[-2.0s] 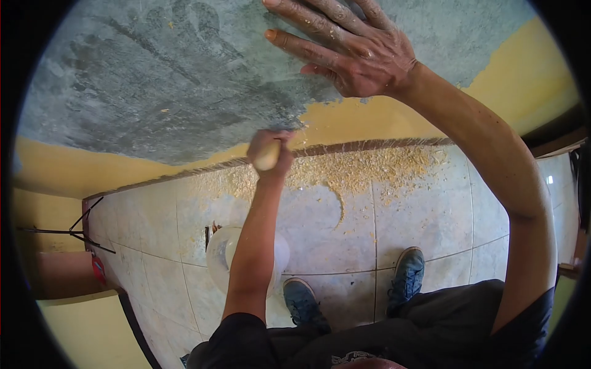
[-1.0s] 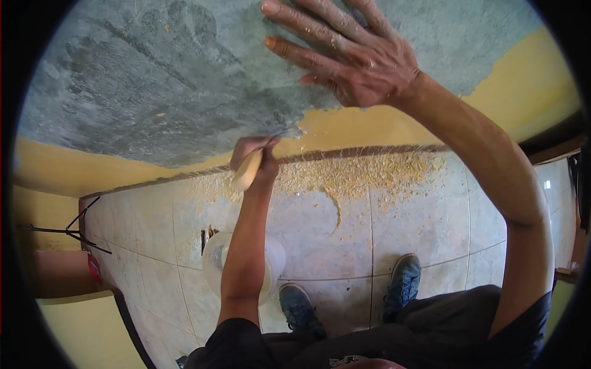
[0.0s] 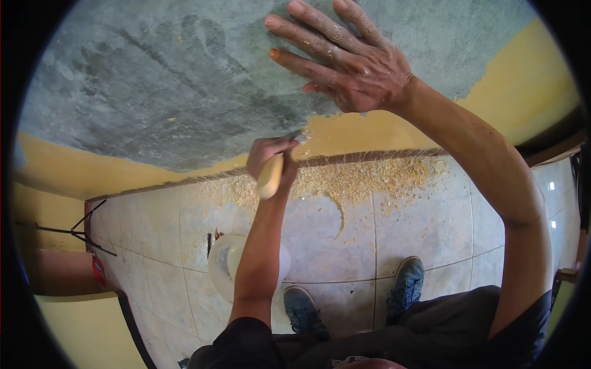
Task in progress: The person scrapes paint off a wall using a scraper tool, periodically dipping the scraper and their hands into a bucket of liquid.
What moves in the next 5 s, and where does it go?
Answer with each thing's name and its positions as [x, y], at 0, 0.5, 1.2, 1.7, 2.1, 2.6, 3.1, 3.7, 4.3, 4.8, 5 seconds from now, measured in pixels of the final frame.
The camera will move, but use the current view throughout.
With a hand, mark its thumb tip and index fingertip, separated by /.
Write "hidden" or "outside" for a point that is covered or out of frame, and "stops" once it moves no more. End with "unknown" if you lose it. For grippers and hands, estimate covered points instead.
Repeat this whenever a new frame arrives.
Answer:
wooden-handled paint scraper: [275, 163] [262, 165] [272, 161] [272, 157] [272, 152] [269, 152] [281, 147] [270, 154] [283, 156] [284, 153] [272, 154]
left hand: [283, 138]/[279, 141] [278, 140]/[276, 143] [287, 140]/[282, 145] [287, 133]/[280, 141] [293, 125]/[286, 133] [289, 128]/[287, 132] [294, 131]/[292, 132] [295, 133]/[288, 139] [293, 135]/[289, 141] [300, 139]/[295, 143] [290, 132]/[284, 138]

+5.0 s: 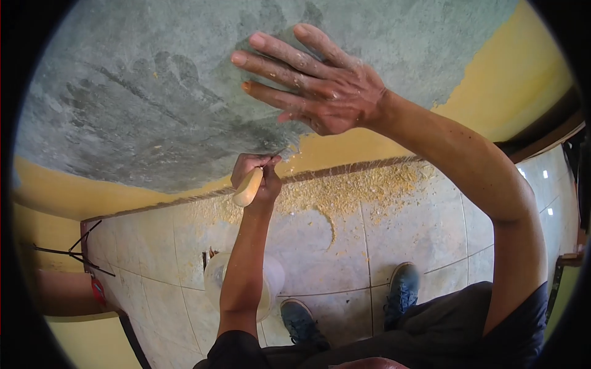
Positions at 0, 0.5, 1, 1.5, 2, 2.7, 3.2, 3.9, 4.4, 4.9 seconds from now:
wooden-handled paint scraper: [255, 175] [262, 177] [261, 173] [271, 174] [271, 126] [357, 95] [353, 135] [317, 151] [302, 171] [301, 172]
left hand: [272, 153]/[265, 159] [276, 155]/[271, 163] [275, 154]/[272, 161] [282, 159]/[276, 162] [271, 139]/[282, 127] [292, 166]/[236, 120] [356, 202]/[344, 160] [227, 183]/[196, 165] [241, 184]/[217, 166] [228, 167]/[193, 153]
right hand: [282, 123]/[248, 91] [283, 127]/[246, 91] [282, 125]/[246, 89] [283, 127]/[244, 91] [307, 147]/[263, 96] [337, 124]/[336, 117] [329, 149]/[330, 143] [295, 153]/[288, 155] [290, 162]/[280, 160] [289, 164]/[285, 161]

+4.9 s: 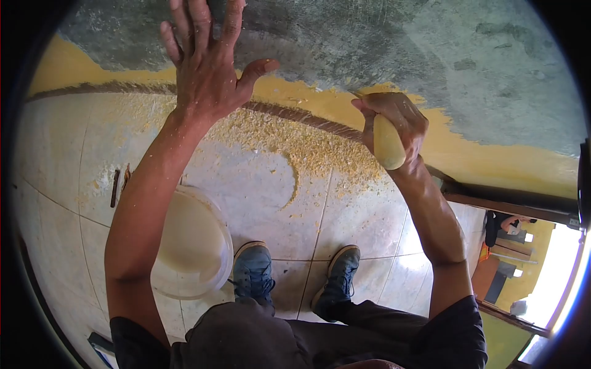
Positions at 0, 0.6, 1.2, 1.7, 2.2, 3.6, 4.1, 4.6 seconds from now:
wooden-handled paint scraper: [381, 125] [374, 126] [370, 130] [335, 122] [413, 137] [423, 139] [384, 138] [423, 135]
right hand: [367, 106]/[366, 100] [361, 106]/[359, 100] [356, 110]/[353, 103] [331, 107]/[327, 99] [374, 102]/[374, 99] [390, 110]/[390, 103] [373, 115]/[372, 105] [389, 108]/[390, 99]

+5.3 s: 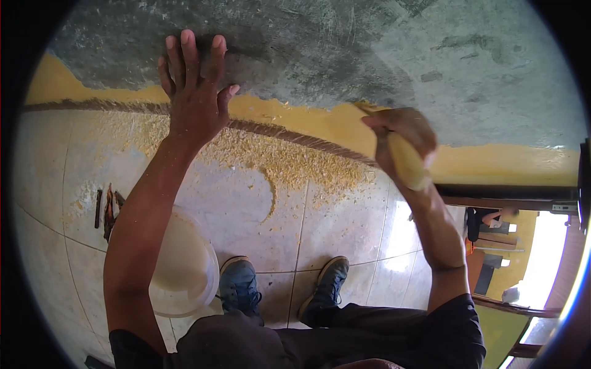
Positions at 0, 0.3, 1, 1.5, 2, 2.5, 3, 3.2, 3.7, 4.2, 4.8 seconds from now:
wooden-handled paint scraper: [396, 143] [400, 147] [373, 143] [377, 156] [358, 147] [389, 156] [372, 157] [388, 197] [372, 201] [161, 278] [168, 262]
right hand: [368, 122]/[369, 121] [375, 123]/[375, 119] [355, 128]/[354, 125] [348, 127]/[349, 124] [346, 132]/[343, 126] [364, 120]/[368, 124] [355, 147]/[356, 141] [367, 172]/[374, 171] [345, 197]/[348, 194] [162, 278]/[156, 269] [172, 276]/[168, 259]

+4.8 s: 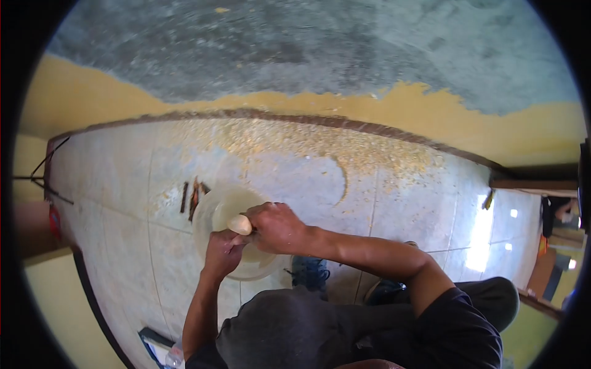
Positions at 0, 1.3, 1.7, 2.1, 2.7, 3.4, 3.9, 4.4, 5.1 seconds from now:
wooden-handled paint scraper: [243, 228] [443, 116] [443, 103] [426, 118] [432, 122] [403, 121] [400, 122] [390, 129] [391, 124]
left hand: [244, 239]/[246, 236] [257, 202]/[257, 191] [296, 115]/[301, 80] [323, 74]/[306, 32] [316, 80]/[303, 50] unknown
right hand: [245, 239]/[244, 226] [413, 120]/[416, 115] [429, 95]/[427, 94] [419, 104]/[414, 99] [415, 104]/[412, 99] [396, 106]/[395, 109] [391, 106]/[391, 107] [381, 113]/[379, 109] [377, 111]/[370, 107]

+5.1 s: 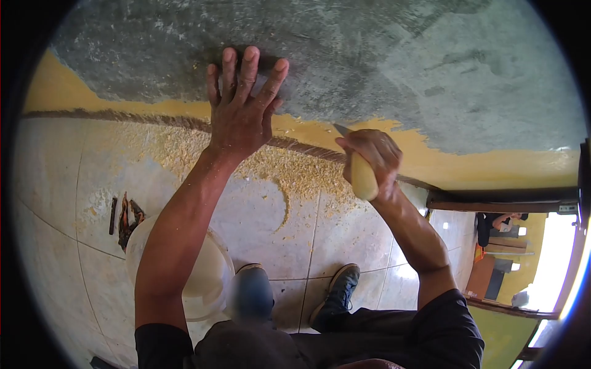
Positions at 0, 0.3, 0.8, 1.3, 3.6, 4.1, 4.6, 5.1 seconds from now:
wooden-handled paint scraper: [358, 161] [349, 162] [337, 158] [399, 154] [418, 184] [418, 189] [441, 171] [402, 167]
right hand: [344, 144]/[340, 140] [337, 147]/[330, 140] [332, 143]/[326, 143] [372, 144]/[391, 143] [398, 161]/[410, 169] [398, 167]/[414, 177] [421, 150]/[432, 160] [389, 150]/[395, 151]

